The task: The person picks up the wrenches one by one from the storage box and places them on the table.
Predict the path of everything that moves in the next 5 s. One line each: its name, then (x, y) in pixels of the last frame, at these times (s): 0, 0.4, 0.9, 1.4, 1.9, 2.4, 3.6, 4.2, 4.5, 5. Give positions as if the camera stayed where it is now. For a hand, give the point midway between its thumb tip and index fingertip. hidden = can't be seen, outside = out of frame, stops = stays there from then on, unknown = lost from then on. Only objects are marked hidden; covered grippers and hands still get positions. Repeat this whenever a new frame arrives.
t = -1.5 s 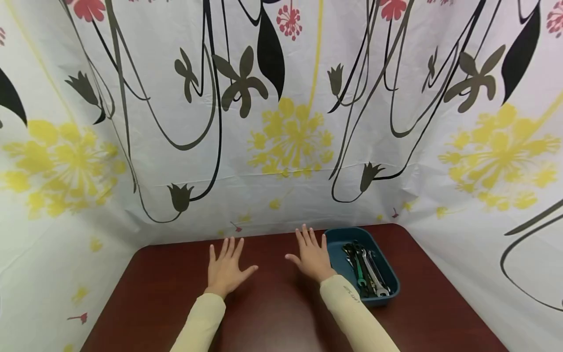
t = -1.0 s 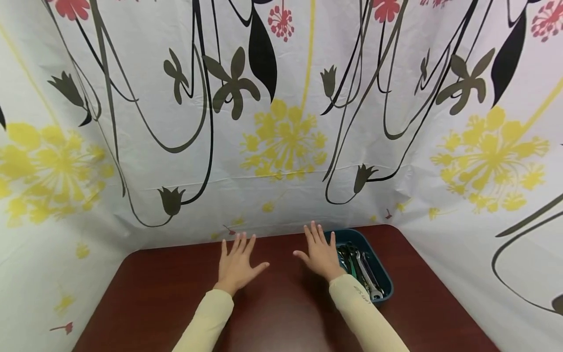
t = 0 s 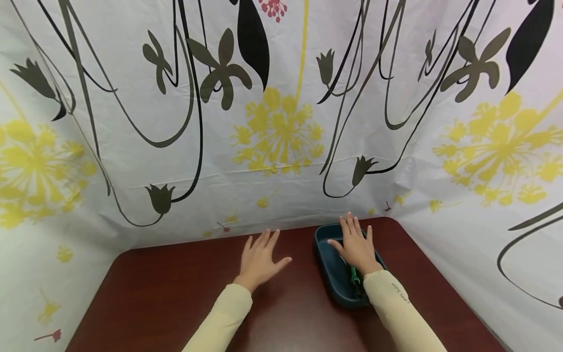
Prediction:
left hand: (289, 244) (298, 243) (316, 245) (332, 245) (338, 242) (350, 241) (360, 253) (357, 263) stops
right hand: (340, 229) (359, 231) (374, 240) (377, 249) stops

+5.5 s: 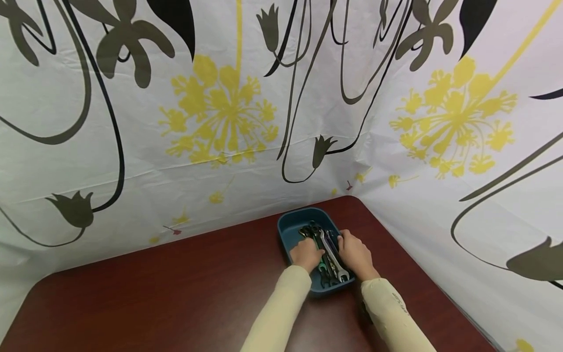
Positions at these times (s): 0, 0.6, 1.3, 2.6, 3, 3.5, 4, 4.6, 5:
green combination wrench: (318, 252) (318, 249) (319, 250) (313, 250) (314, 249) (314, 242) (314, 236) (295, 225) (280, 223)
left hand: (326, 255) (324, 255) (321, 252) (322, 254) (322, 249) (323, 242) (324, 241) (306, 229) (291, 226)

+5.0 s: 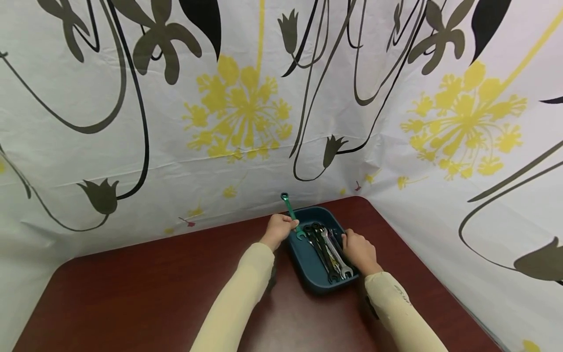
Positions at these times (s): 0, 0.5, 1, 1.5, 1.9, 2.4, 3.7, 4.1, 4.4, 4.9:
green combination wrench: (293, 216) (275, 224) (269, 246) (269, 254) (272, 257) (277, 259) (279, 256) (278, 257) (281, 252) (281, 252)
left hand: (302, 222) (287, 231) (280, 254) (281, 262) (285, 265) (291, 269) (289, 271) (289, 271) (289, 270) (290, 244)

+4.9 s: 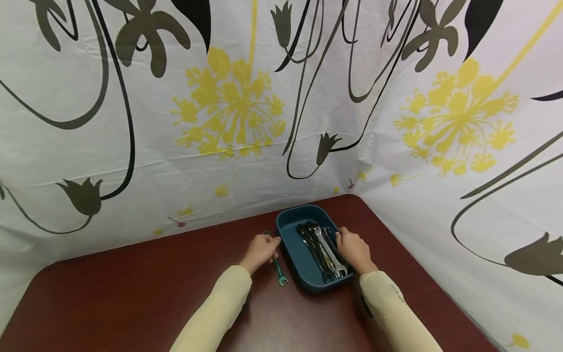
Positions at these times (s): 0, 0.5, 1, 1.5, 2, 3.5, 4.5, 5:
left hand: (284, 243) (295, 231) (312, 228) (322, 230) (324, 234) (321, 239) (321, 240) (321, 244)

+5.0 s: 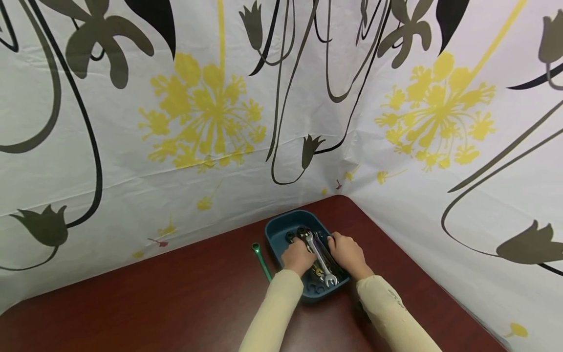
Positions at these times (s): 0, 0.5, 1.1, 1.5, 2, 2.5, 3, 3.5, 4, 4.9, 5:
dark brown combination wrench: (313, 261) (309, 257) (309, 256) (308, 256) (309, 256) (311, 255) (313, 252) (313, 252) (297, 248) (273, 256) (269, 258)
left hand: (312, 250) (317, 258) (313, 255) (313, 254) (311, 250) (317, 244) (317, 241) (316, 240) (300, 238) (276, 248) (273, 249)

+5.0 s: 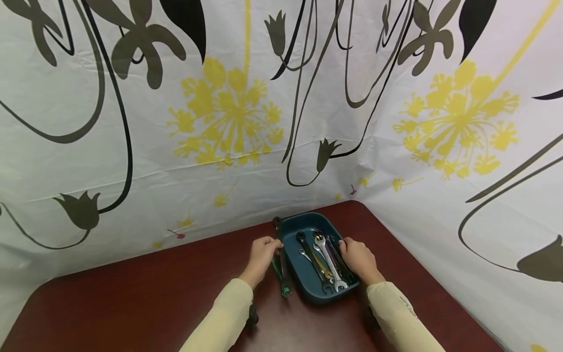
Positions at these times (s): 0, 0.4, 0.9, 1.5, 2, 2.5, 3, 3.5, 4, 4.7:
dark brown combination wrench: (281, 255) (272, 260) (265, 269) stops
left hand: (285, 248) (275, 253) (266, 263) (268, 266) (270, 266) (270, 267) (269, 268) (268, 268) (268, 268) (268, 260)

